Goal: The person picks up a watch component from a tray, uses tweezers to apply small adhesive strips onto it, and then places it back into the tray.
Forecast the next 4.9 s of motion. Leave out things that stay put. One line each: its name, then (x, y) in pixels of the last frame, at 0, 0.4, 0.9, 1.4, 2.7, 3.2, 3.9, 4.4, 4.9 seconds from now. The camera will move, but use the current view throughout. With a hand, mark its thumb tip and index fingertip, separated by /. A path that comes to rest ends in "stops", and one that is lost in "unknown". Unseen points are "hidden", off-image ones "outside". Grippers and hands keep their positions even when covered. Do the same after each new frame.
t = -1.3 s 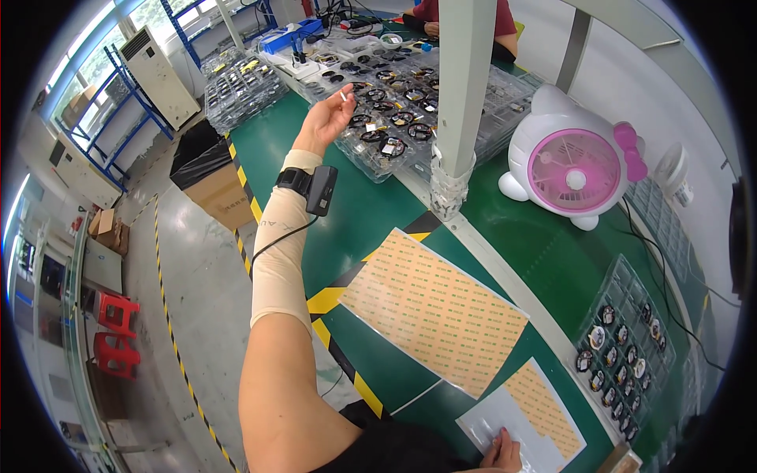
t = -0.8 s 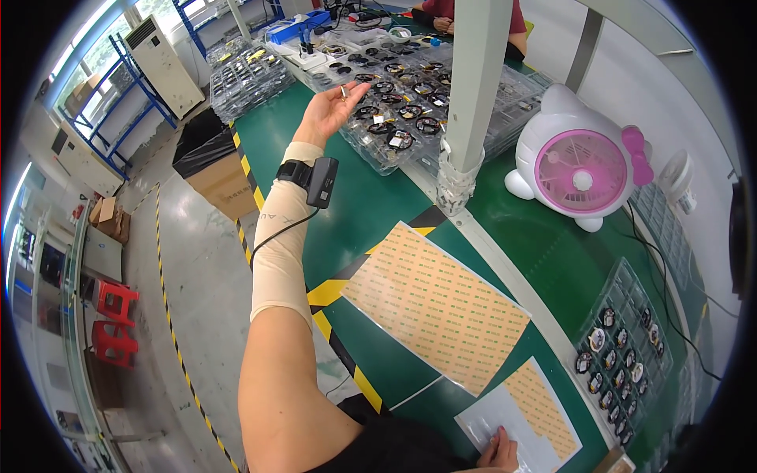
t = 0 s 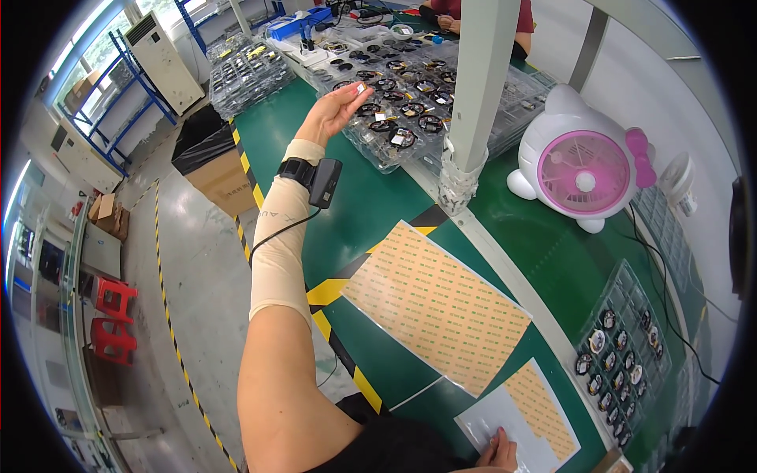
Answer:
round black watch component: (647, 320) (647, 320) (647, 320) (647, 320) (647, 320) (647, 320) (647, 320) (644, 307) (598, 399)
metal tweezers with yellow end: hidden hidden hidden (488, 443) (488, 443) (488, 443) (488, 443) (488, 443) (513, 445)
small white square piece: (361, 88) (369, 67) (375, 57) (495, 227) hidden (489, 192) stops
left hand: (353, 89)/(361, 82) (366, 68)/(371, 62) (368, 70)/(378, 63) (491, 225)/(497, 224) (484, 197)/(484, 188) (524, 346)/(530, 344) (632, 316)/(630, 314) (639, 304)/(640, 296) (599, 384)/(596, 393)
right hand: (494, 442)/(502, 429) (493, 443)/(501, 430) (486, 445)/(495, 432) (486, 443)/(494, 431) (486, 442)/(491, 433) (487, 443)/(493, 436) (524, 449)/(534, 442) (522, 451)/(531, 444) (580, 470)/(583, 456)

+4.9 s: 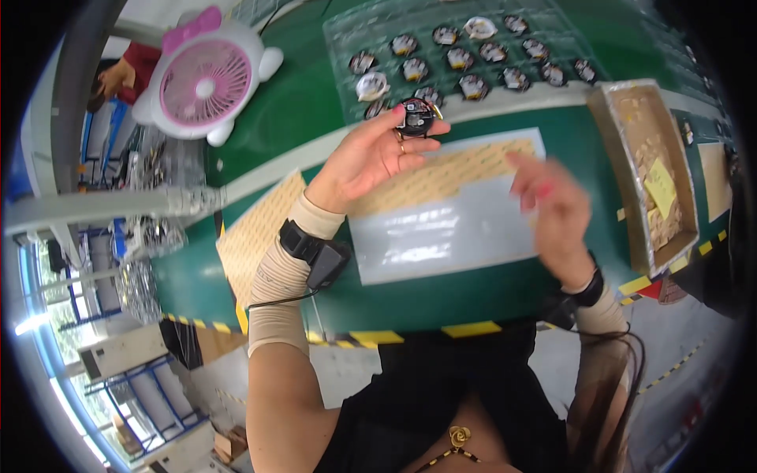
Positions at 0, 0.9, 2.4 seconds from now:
round black watch component: (415, 117) (398, 200) (408, 197)
metal tweezers with yellow end: (410, 257) (448, 206) (445, 244)
left hand: (398, 109)/(426, 111) (372, 187)/(407, 184) (385, 190)/(410, 186)
right hand: (524, 184)/(506, 167) (452, 201)/(438, 184) (435, 238)/(420, 227)

